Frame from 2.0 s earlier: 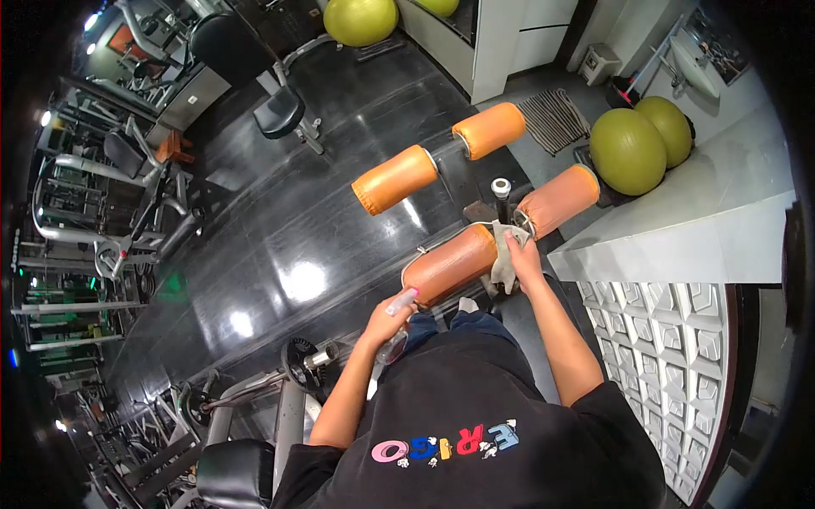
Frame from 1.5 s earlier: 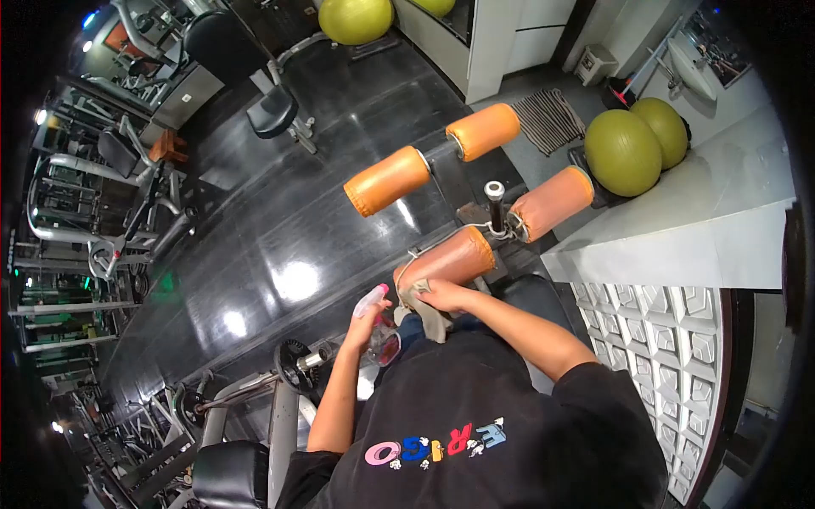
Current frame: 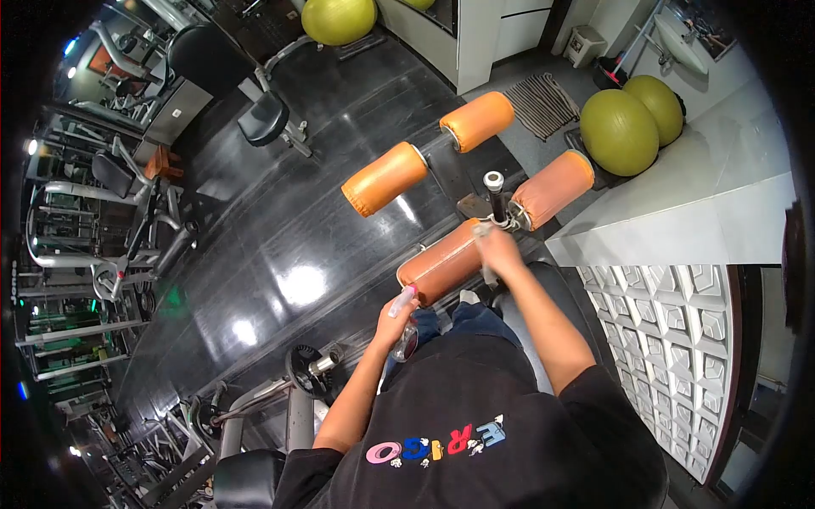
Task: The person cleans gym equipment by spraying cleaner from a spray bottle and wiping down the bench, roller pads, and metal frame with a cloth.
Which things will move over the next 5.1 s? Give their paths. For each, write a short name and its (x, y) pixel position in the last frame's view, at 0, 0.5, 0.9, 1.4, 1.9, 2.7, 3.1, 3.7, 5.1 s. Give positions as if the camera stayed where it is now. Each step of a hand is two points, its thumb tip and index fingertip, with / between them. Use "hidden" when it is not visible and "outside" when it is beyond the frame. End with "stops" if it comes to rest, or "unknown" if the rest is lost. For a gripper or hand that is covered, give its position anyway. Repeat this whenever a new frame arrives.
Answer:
clear spray bottle with pink nozzle: (404, 323) (399, 326) (409, 298) (398, 322) (370, 328) (371, 308) (401, 301) (389, 282) (416, 309)
beige cleaning cloth: (486, 249) (476, 273) (507, 287) (490, 233) (451, 272) (426, 298) (451, 259) (510, 257) (517, 259)
left hand: (414, 301)/(415, 294) (405, 310)/(405, 296) (423, 283)/(418, 276) (404, 302)/(407, 301) (376, 313)/(376, 299) (383, 307)/(388, 293) (411, 309)/(413, 303) (404, 285)/(409, 275) (426, 308)/(426, 301)
right hand: (482, 236)/(485, 237) (472, 265)/(468, 255) (506, 273)/(507, 270) (485, 226)/(487, 220) (454, 260)/(448, 255) (437, 303)/(426, 288) (456, 270)/(463, 252) (515, 252)/(519, 246) (515, 253)/(517, 249)

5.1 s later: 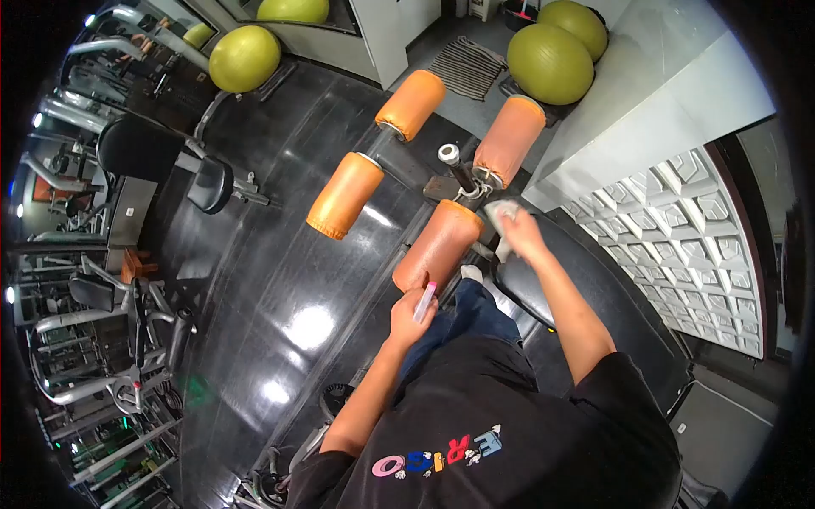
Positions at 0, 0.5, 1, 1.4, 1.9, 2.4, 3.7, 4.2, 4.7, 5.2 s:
clear spray bottle with pink nozzle: (423, 309) (394, 298) (387, 309) (404, 311) (409, 302) (390, 311) (520, 162) (479, 238) (471, 244) (469, 242)
beige cleaning cloth: (502, 221) (417, 279) (492, 211) (444, 297) (494, 261) (427, 293) (533, 241) (531, 105) (536, 110) (526, 156)
left hand: (432, 304)/(429, 297) (395, 272)/(393, 260) (396, 301)/(396, 282) (417, 308)/(419, 297) (411, 279)/(418, 268) (387, 277)/(383, 268) (526, 121)/(523, 132) (467, 199)/(474, 210) (460, 205)/(466, 216) (461, 204)/(468, 218)
right hand: (498, 216)/(498, 211) (431, 278)/(429, 270) (492, 207)/(495, 201) (448, 296)/(446, 282) (496, 250)/(494, 246) (424, 290)/(418, 285) (537, 232)/(533, 231) (531, 115)/(530, 111) (537, 106)/(536, 100) (532, 164)/(525, 151)

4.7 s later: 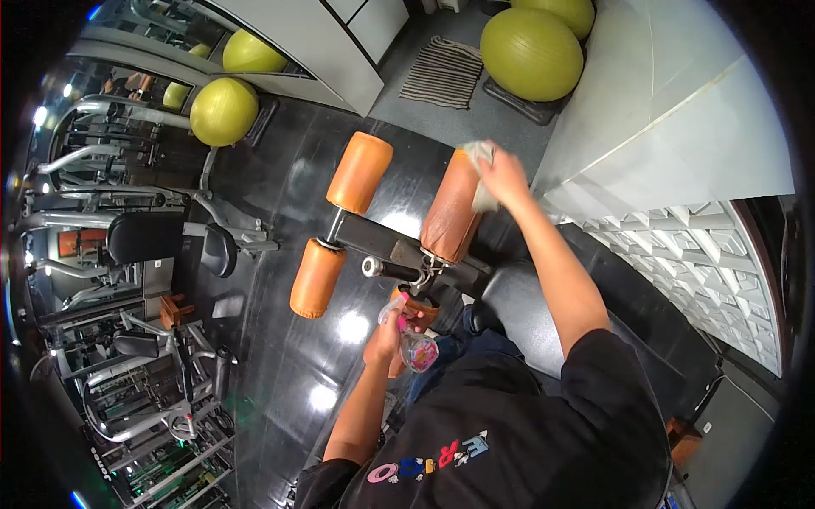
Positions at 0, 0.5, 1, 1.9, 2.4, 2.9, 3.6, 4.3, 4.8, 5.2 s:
clear spray bottle with pink nozzle: (413, 340) (410, 338) (411, 339) (409, 338) (409, 340) (410, 340) (410, 341) (410, 340) (410, 341) (400, 363)
beige cleaning cloth: (481, 169) (474, 228) (486, 157) (430, 246) (457, 229) (468, 157) (440, 167) (496, 160) (463, 290) (481, 307)
left hand: (399, 303)/(410, 308) (400, 302)/(412, 309) (399, 300)/(412, 305) (400, 302)/(412, 300) (399, 303)/(411, 297) (400, 304)/(410, 295) (400, 306)/(412, 297) (400, 304)/(412, 300) (401, 306)/(413, 301) (385, 329)/(395, 322)
right hand: (479, 166)/(481, 152) (482, 236)/(473, 222) (491, 169)/(494, 154) (435, 240)/(431, 233) (462, 228)/(451, 215) (470, 169)/(471, 154) (449, 167)/(450, 162) (491, 168)/(494, 157) (455, 278)/(455, 270) (477, 301)/(478, 293)

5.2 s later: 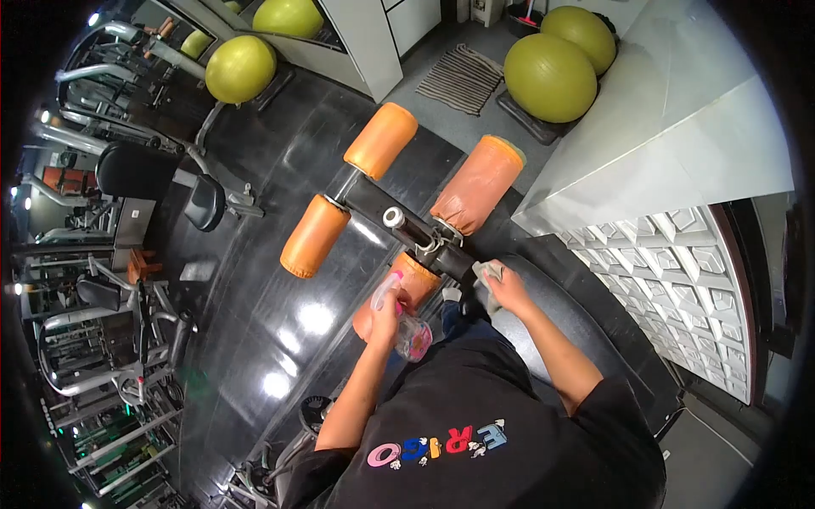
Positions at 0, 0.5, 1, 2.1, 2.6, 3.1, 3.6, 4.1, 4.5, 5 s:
clear spray bottle with pink nozzle: (405, 323) (357, 332) (304, 341) (298, 351) (325, 348) (346, 352) (368, 339) (359, 343) (375, 328) (341, 347)
beige cleaning cloth: (488, 280) (424, 213) (381, 188) (443, 254) (405, 227) (431, 232) (407, 256) (480, 286) (442, 237) (445, 277)
left hand: (396, 284)/(404, 280) (349, 292)/(364, 301) (302, 311)/(314, 306) (308, 340)/(314, 342) (336, 342)/(340, 342) (355, 341)/(360, 340) (378, 330)/(381, 322) (369, 332)/(373, 329) (384, 313)/(387, 313) (343, 328)/(350, 330)
right hand: (485, 273)/(485, 267) (426, 217)/(424, 216) (389, 193)/(383, 190) (452, 251)/(450, 243) (404, 206)/(406, 215) (438, 226)/(430, 227) (414, 269)/(410, 255) (480, 269)/(484, 273) (438, 237)/(445, 233) (441, 258)/(440, 263)

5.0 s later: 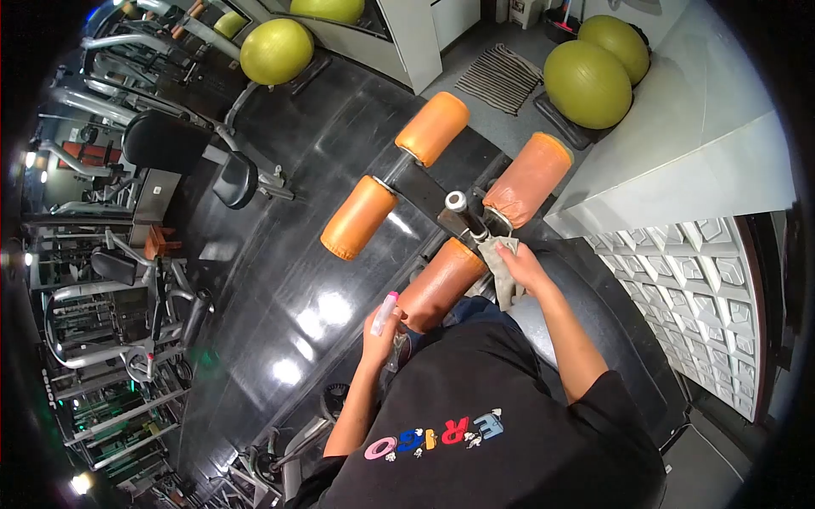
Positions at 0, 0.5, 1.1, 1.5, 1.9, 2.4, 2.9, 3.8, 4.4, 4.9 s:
clear spray bottle with pink nozzle: (391, 330) (321, 318) (297, 264) (290, 267) (295, 242) (276, 211) (274, 189) (286, 140) (288, 125) (341, 162)
beige cleaning cloth: (499, 265) (409, 292) (365, 329) (363, 310) (349, 282) (301, 266) (350, 219) (370, 178) (324, 261) (349, 264)
left hand: (397, 309)/(401, 312) (326, 299)/(334, 302) (305, 260)/(307, 268) (298, 256)/(299, 266) (302, 237)/(302, 244) (279, 215)/(281, 216) (277, 195)/(277, 196) (284, 147)/(284, 144) (292, 133)/(289, 132) (341, 174)/(352, 176)
right hand: (497, 245)/(494, 251) (400, 280)/(404, 286) (355, 322)/(369, 324) (354, 299)/(369, 304) (340, 271)/(353, 278) (288, 265)/(305, 263) (348, 222)/(359, 210) (359, 187)/(372, 185) (334, 254)/(343, 256) (338, 265)/(347, 265)

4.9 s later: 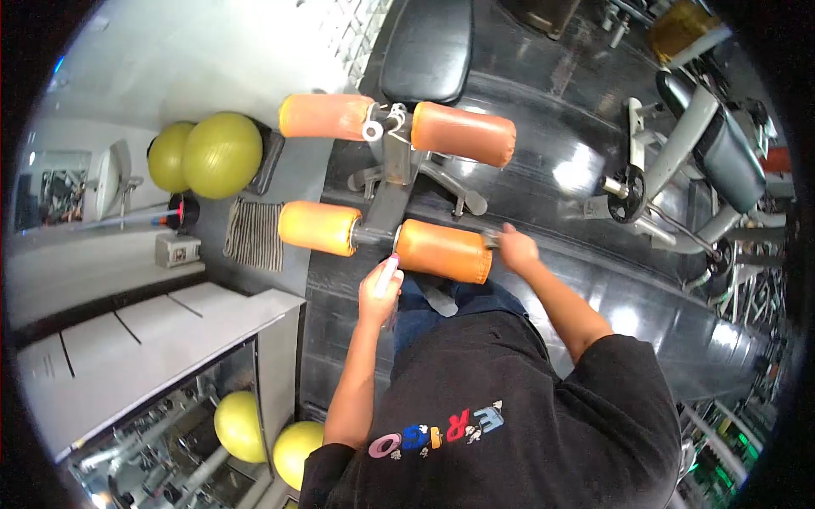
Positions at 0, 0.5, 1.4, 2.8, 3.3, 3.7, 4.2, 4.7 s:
clear spray bottle with pink nozzle: (386, 280) (363, 265) (387, 278) (384, 265) (358, 268) (381, 268) (388, 246) (365, 270)
beige cleaning cloth: (493, 238) (398, 224) (406, 285) (507, 282) (502, 243) (433, 255) (488, 243) (518, 271)
left hand: (399, 273)/(397, 261) (375, 263)/(379, 245) (417, 251)/(422, 255) (405, 229)/(406, 238) (378, 233)/(382, 241) (396, 230)/(397, 241) (400, 204)/(400, 215) (390, 239)/(395, 248)
right hand: (500, 249)/(495, 241) (406, 235)/(402, 221) (408, 293)/(412, 279) (507, 285)/(519, 274) (501, 250)/(500, 237) (434, 267)/(430, 250) (477, 263)/(487, 248) (525, 276)/(532, 264)

